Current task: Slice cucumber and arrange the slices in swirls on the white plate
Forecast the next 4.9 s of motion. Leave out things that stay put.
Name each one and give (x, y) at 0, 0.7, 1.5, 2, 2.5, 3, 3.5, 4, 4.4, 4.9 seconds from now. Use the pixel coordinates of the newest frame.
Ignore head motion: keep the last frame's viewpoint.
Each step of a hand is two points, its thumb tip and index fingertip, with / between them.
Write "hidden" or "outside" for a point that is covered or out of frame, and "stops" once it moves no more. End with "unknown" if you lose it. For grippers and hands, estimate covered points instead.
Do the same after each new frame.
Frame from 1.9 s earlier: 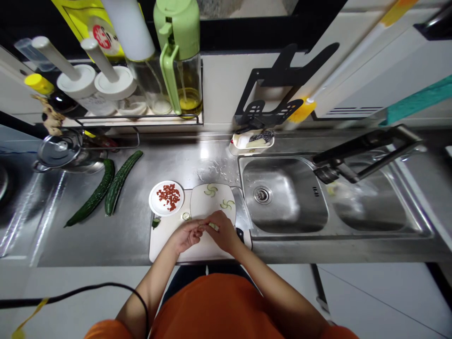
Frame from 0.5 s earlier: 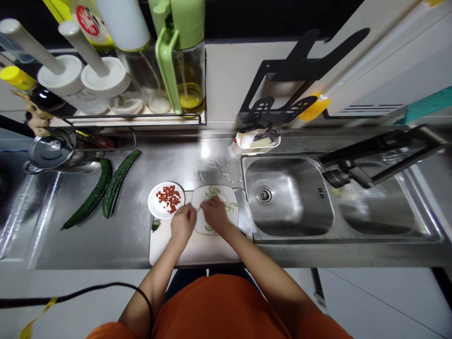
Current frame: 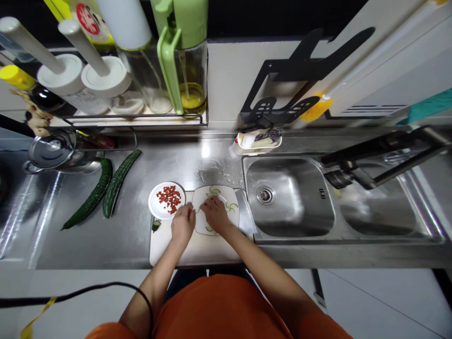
thin cucumber slice: (187, 220) (187, 220) (187, 220) (187, 220) (188, 220) (190, 222) (195, 225) (201, 226) (197, 215) (198, 205)
left hand: (192, 211)/(193, 208) (199, 223)/(201, 213) (195, 224)/(198, 214) (184, 224)/(183, 217) (185, 224)/(187, 222) (188, 228)/(188, 224) (193, 226)/(193, 223) (199, 228)/(200, 222) (198, 220)/(197, 215) (196, 207)/(199, 205)
right hand: (206, 209)/(201, 208) (208, 221)/(202, 210) (208, 222)/(202, 211) (211, 226)/(204, 218) (209, 229)/(204, 222) (203, 227)/(196, 220) (202, 227)/(198, 229) (205, 230)/(200, 231) (206, 225)/(201, 227) (204, 215)/(201, 217)

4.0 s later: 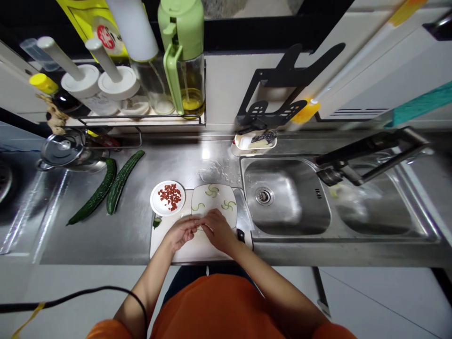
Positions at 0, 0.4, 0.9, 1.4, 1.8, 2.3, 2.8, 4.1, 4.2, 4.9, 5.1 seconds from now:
thin cucumber slice: (200, 220) (196, 210) (197, 201) stops
left hand: (198, 222)/(199, 218) (197, 215)/(197, 211) (195, 204)/(198, 202) (196, 202)/(202, 200) (197, 202)/(202, 198) (197, 201)/(199, 204) (180, 199)/(182, 200) (168, 209)/(170, 210) (172, 209)/(173, 209) (197, 208)/(197, 213) (197, 208)/(198, 212)
right hand: (204, 224)/(199, 225) (205, 220)/(200, 222) (204, 212)/(201, 213) (203, 210)/(201, 213) (202, 210)/(200, 212) (202, 210)/(201, 210) (206, 211)/(205, 212) (208, 222)/(206, 224) (208, 221)/(206, 222) (205, 213)/(203, 212) (204, 212)/(202, 211)

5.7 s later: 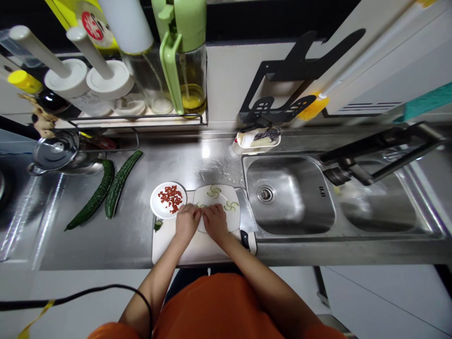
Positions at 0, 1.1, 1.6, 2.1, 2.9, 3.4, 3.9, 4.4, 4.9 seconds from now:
left hand: (198, 211)/(199, 214) (167, 213)/(168, 213) (168, 212)/(170, 215) (188, 199)/(188, 202) (215, 193)/(216, 193) (214, 194)/(216, 192) (213, 194)/(214, 192) (180, 211)/(180, 209) (165, 210)/(166, 209)
right hand: (205, 213)/(202, 212) (209, 215)/(204, 214) (209, 217)/(205, 216) (216, 212)/(212, 209) (220, 198)/(217, 193) (219, 198)/(216, 193) (221, 199)/(217, 194) (214, 215)/(210, 211) (210, 219)/(205, 216)

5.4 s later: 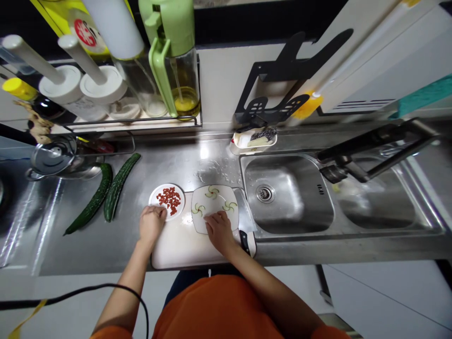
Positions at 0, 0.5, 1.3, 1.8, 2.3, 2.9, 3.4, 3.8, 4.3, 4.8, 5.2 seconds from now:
left hand: (164, 210)/(165, 213) (179, 207)/(180, 208) (231, 210)/(229, 213) (230, 209)/(229, 211) (229, 209)/(228, 209) (190, 220)/(190, 216) (166, 213)/(166, 212) stops
right hand: (209, 222)/(204, 219) (219, 222)/(213, 219) (239, 217)/(233, 211) (237, 215)/(232, 209) (237, 216)/(232, 210) (230, 223)/(225, 219) (217, 228)/(213, 227) (218, 228)/(214, 226) (222, 226)/(217, 224) stops

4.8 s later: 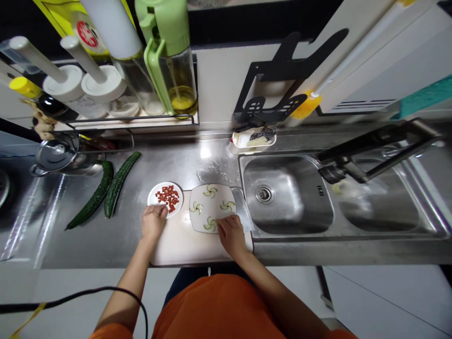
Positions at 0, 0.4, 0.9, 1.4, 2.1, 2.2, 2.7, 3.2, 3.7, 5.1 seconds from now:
white square plate: (213, 208) (213, 208) (213, 208) (213, 208) (213, 208) (213, 208) (213, 208) (213, 208) (213, 208) (204, 205)
left hand: (166, 208)/(166, 206) (164, 208)/(165, 207) (166, 210)/(166, 211) (208, 227)/(209, 228) (210, 227)/(211, 228) (211, 227)/(211, 228) (210, 228)/(212, 226) (200, 227)/(203, 223) (196, 224)/(193, 217) (184, 225)/(183, 215)
right hand: (220, 224)/(215, 223) (220, 224)/(216, 223) (221, 225)/(217, 224) (220, 228)/(216, 225) (217, 230)/(212, 226) (217, 230)/(212, 226) (217, 230)/(212, 226) (225, 229)/(220, 222) (236, 219)/(235, 209) (228, 215)/(231, 203)

